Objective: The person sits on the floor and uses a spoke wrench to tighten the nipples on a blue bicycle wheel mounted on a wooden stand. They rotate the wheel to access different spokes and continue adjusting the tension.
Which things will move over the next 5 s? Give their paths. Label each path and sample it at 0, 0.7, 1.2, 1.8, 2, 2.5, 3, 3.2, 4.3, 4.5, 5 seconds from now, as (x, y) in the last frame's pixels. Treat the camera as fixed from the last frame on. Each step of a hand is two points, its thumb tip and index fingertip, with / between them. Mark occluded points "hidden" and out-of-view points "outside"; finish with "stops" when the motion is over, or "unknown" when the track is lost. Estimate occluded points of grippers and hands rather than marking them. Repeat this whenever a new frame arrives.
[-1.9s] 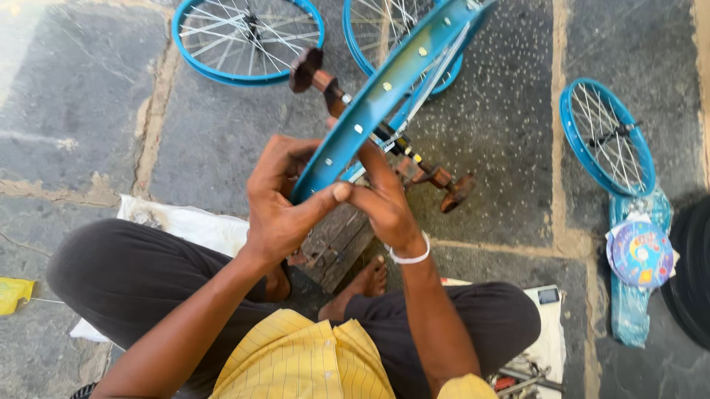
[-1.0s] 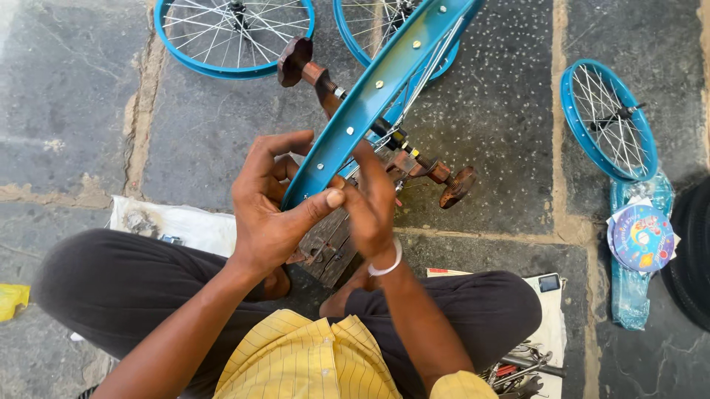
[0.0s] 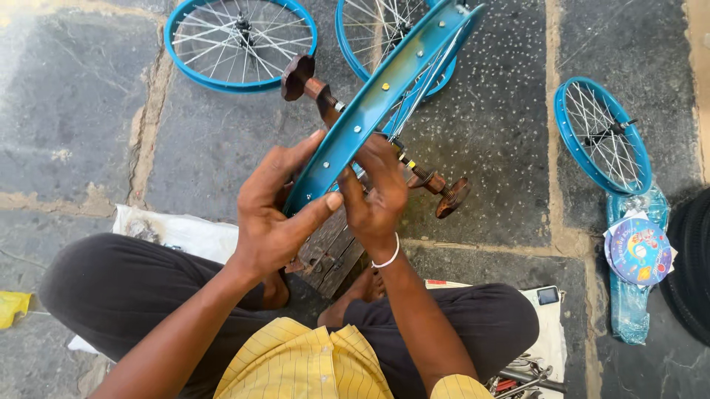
blue bicycle wheel: (383, 105) (387, 109) (361, 131) (382, 130) (384, 123) (386, 128) (384, 126) (368, 125) (362, 122) (362, 125) (346, 124)
small round metal spoke wrench: (358, 171) (378, 180) (392, 187) (378, 257) (352, 252) (321, 245) (309, 245) (300, 248) (302, 239) (307, 234) (300, 249)
left hand: (338, 201)/(318, 137) (347, 208)/(336, 149) (249, 178)/(285, 179) (351, 134)/(342, 136) (352, 133)/(341, 136) (350, 139)/(338, 140) (351, 135)/(339, 140) (351, 134)/(340, 139) (348, 133)/(336, 138) (345, 135)/(336, 138) (337, 140)/(327, 142)
right hand: (343, 167)/(353, 143) (325, 200)/(346, 169) (381, 199)/(394, 182) (369, 270)/(373, 260) (346, 266)/(350, 256) (315, 258)/(317, 252) (292, 241)/(311, 248) (283, 241)/(303, 252) (295, 237)/(304, 238) (299, 233)/(309, 233) (285, 253)/(303, 250)

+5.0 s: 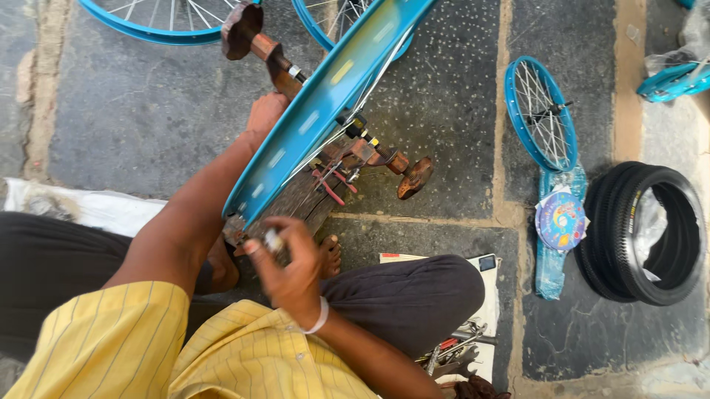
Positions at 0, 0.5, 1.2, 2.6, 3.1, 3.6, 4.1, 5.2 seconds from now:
blue bicycle wheel: (327, 105) (348, 106) (377, 107) (322, 118) (320, 121) (323, 120) (325, 122) (376, 93)
small round metal spoke wrench: (272, 239) (306, 176) (317, 160) (318, 165) (319, 164) (318, 165) (319, 165) hidden
left hand: (302, 116)/(291, 117) (232, 162)/(242, 178) (256, 150)/(285, 171) (226, 195)/(233, 198) (272, 220)/(254, 213) (267, 220)/(250, 215) (266, 216)/(245, 206) (318, 193)/(288, 130)
right hand: (256, 244)/(275, 241) (300, 187)/(311, 159) (319, 184)/(329, 137) (314, 173)/(318, 163) (315, 176)/(318, 163) (314, 176)/(318, 165) (315, 174)/(318, 164) (310, 171)/(311, 114)

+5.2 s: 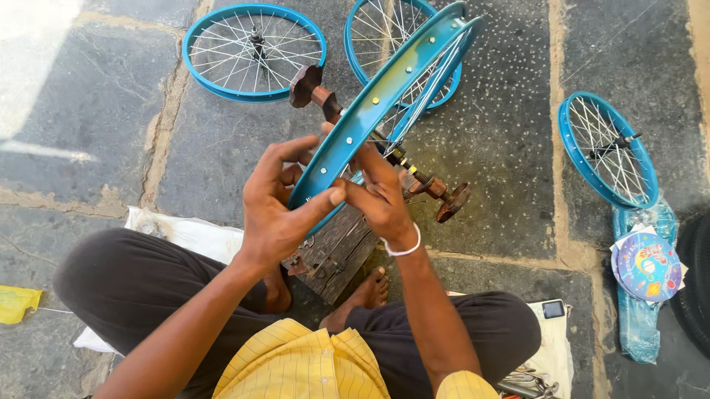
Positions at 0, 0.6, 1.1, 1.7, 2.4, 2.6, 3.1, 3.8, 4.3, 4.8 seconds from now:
blue bicycle wheel: (385, 111) (392, 107) (391, 108) (390, 109) (392, 113) (394, 106) (385, 115) (383, 122) (373, 139) (371, 138)
small round metal spoke wrench: hidden (348, 204) (360, 178) (358, 177) (416, 158) (431, 154) (465, 143) (471, 147) (368, 206) (370, 183)
left hand: (337, 193)/(315, 145) (349, 194)/(339, 146) (351, 185)/(327, 128) (350, 184)/(324, 129) (349, 192)/(319, 135) (353, 191)/(340, 148) (333, 178)/(340, 173) (336, 164)/(338, 152) (263, 188)/(275, 196) (285, 219)/(291, 225)
right hand: (335, 179)/(334, 133) (327, 188)/(347, 157) (334, 179)/(362, 145) (332, 179)/(360, 157) (322, 167)/(357, 151) (330, 185)/(355, 162) (455, 150)/(467, 150) (461, 153)/(468, 150) (365, 210)/(371, 202) (367, 192)/(370, 183)

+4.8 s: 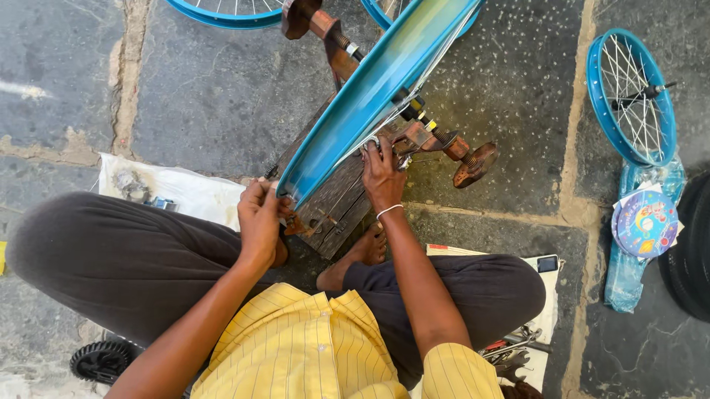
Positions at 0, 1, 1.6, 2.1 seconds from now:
blue bicycle wheel: (375, 94) (376, 101) (396, 94) (367, 104)
left hand: (277, 186)/(284, 192) (320, 201)/(305, 202) (373, 156)/(333, 90) (318, 204)/(307, 190)

